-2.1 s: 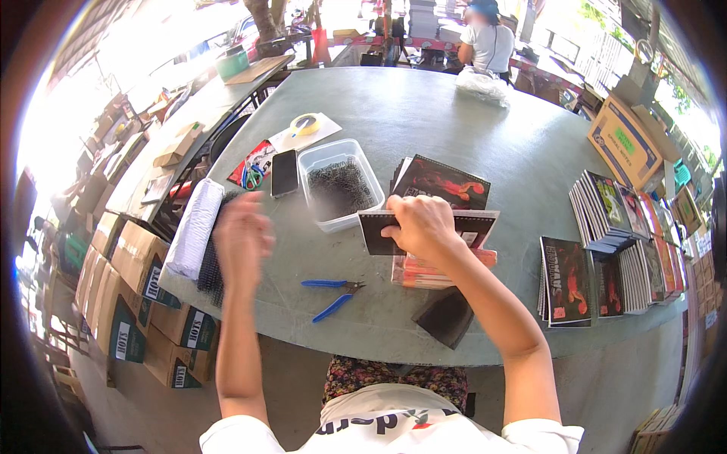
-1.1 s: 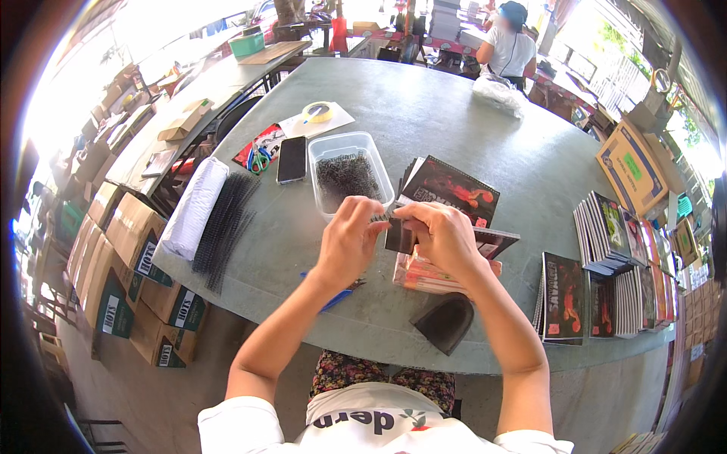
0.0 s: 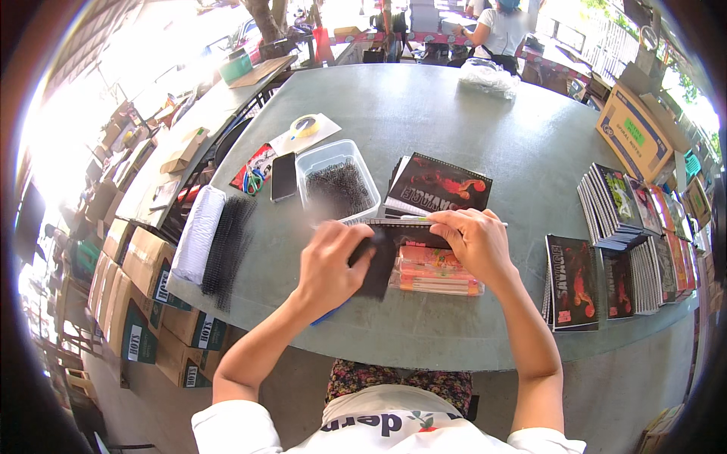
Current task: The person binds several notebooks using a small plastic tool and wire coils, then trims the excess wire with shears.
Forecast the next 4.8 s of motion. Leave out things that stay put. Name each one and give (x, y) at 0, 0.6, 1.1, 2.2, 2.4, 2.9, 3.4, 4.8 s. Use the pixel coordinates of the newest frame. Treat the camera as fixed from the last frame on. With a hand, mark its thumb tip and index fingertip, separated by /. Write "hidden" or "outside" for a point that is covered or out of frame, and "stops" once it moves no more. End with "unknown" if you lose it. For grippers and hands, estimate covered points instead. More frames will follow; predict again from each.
black-covered notebook: (427, 233) (436, 236) (443, 239) (445, 241) (442, 240) (459, 241) (467, 236) (462, 238)
black spiral binding coil: (346, 222) hidden hidden (370, 220) (376, 219) (418, 213) (443, 216) (429, 232)
black rounded plastic pad: (373, 263) (367, 228) (389, 227) (410, 308) (413, 259) (441, 254) (457, 267) (453, 315)
left hand: (360, 241)/(362, 221) (364, 230)/(369, 207) (393, 237)/(400, 225) (405, 278)/(418, 263) (410, 268)/(423, 253) (430, 236)/(438, 220) (450, 252)/(461, 237) (465, 244)/(472, 232)
right hand: (434, 228)/(434, 221) (435, 238)/(438, 231) (438, 243)/(436, 235) (471, 248)/(472, 234) (471, 238)/(469, 232) (474, 239)/(472, 238) (503, 232)/(476, 228) (494, 237)/(478, 232)

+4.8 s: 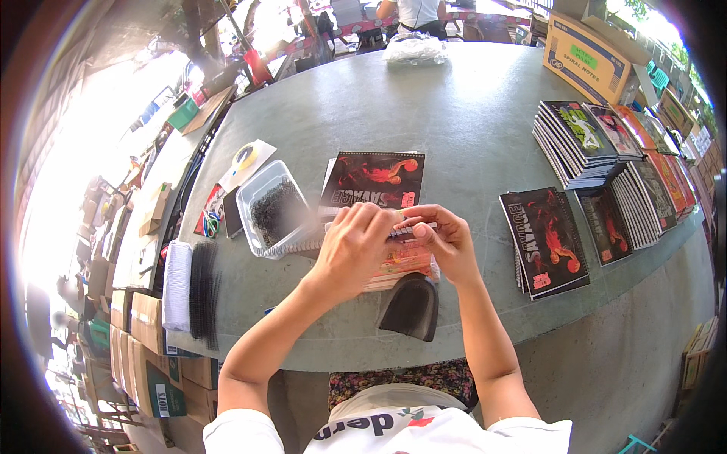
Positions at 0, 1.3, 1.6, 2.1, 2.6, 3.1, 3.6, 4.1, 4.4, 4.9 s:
black-covered notebook: (384, 230) (366, 238) (366, 234) (375, 236) (374, 239) (359, 236) (368, 238) (358, 236) (343, 231) (338, 234)
black spiral binding coil: (341, 236) (330, 240) (336, 232) (347, 233) (345, 236) (354, 227) (356, 233) (345, 228) (333, 214) (325, 217)
blue-handled wire cutters: (271, 311) (271, 311) (271, 311) (271, 311) (271, 311) (271, 311) (271, 311) (300, 314) (288, 270) (288, 257)
left hand: (390, 236)/(392, 221) outside outside (383, 233)/(371, 213) (401, 232)/(391, 212) (427, 240)/(430, 226) outside (299, 323)/(295, 290) (290, 286)/(290, 272) (287, 258)/(300, 256)
right hand: (419, 220)/(403, 218) (421, 230)/(418, 216) (421, 226)/(420, 213) (412, 231)/(412, 211) (426, 230)/(426, 214) (434, 236)/(435, 223) (430, 230)/(435, 218) (335, 239)/(327, 208) (298, 228)/(301, 216) (290, 231)/(296, 222)

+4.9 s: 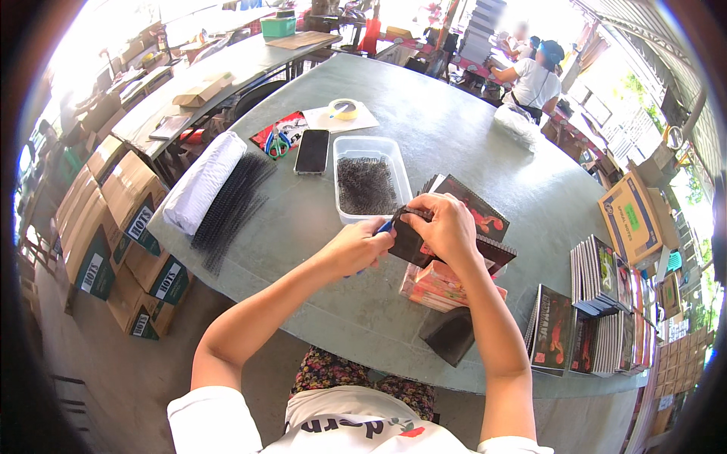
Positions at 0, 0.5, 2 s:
black-covered notebook: (449, 247) (447, 241) (466, 214)
blue-handled wire cutters: (378, 235) (377, 227) (324, 271)
left hand: (387, 238)/(389, 242) (388, 215)/(393, 226) (248, 248)/(243, 236)
right hand: (406, 216)/(414, 212) (409, 201)/(419, 201) (454, 220)/(456, 214)

